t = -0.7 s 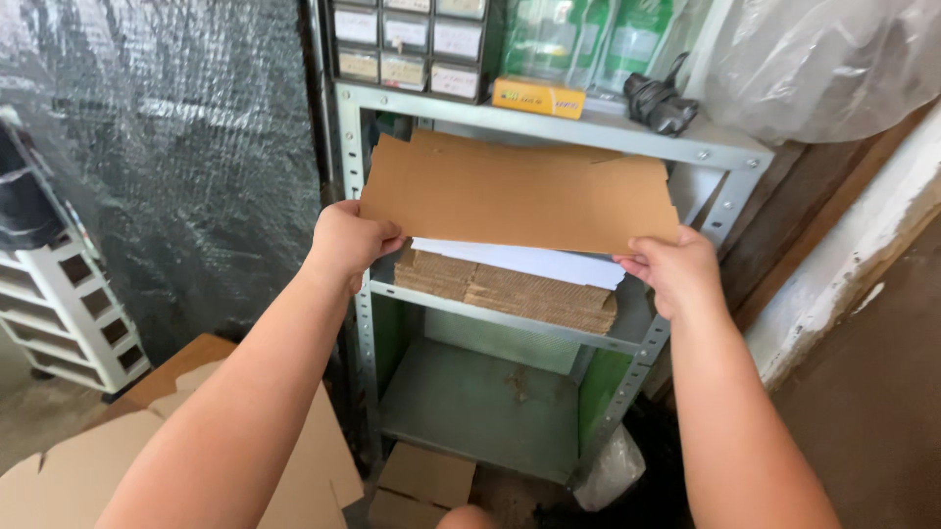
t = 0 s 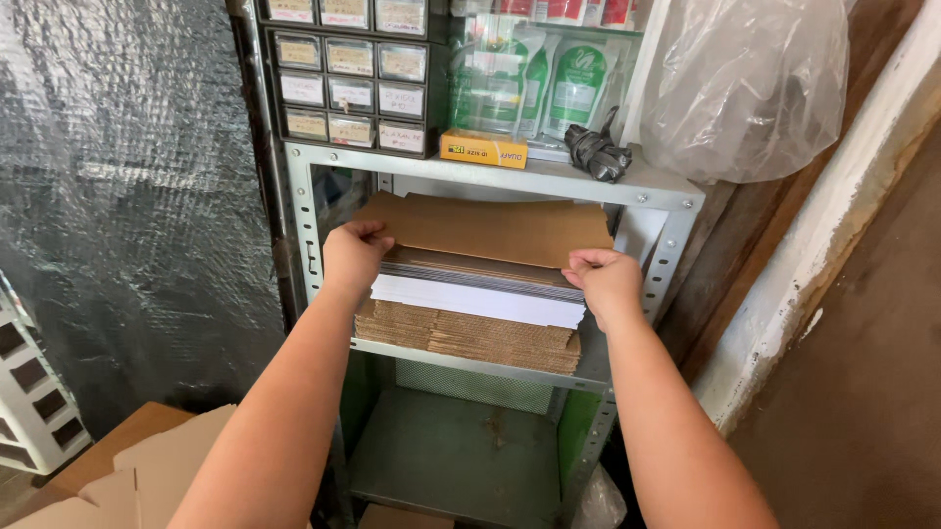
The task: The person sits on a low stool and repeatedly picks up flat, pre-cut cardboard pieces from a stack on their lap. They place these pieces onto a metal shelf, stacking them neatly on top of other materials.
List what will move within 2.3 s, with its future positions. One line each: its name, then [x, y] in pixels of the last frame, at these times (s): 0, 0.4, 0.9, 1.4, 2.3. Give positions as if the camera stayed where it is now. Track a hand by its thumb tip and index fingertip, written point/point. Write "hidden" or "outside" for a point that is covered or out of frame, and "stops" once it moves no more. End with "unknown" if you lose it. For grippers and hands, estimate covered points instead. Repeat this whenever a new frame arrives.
left hand: [391, 244]/[381, 231] [394, 253]/[390, 244] [394, 259]/[393, 255] [396, 260]/[394, 255] [416, 260]/[415, 256]
right hand: [574, 259]/[573, 253] [562, 274]/[571, 261] [565, 277]/[564, 270] [567, 278]/[565, 275] [551, 278]/[550, 276]

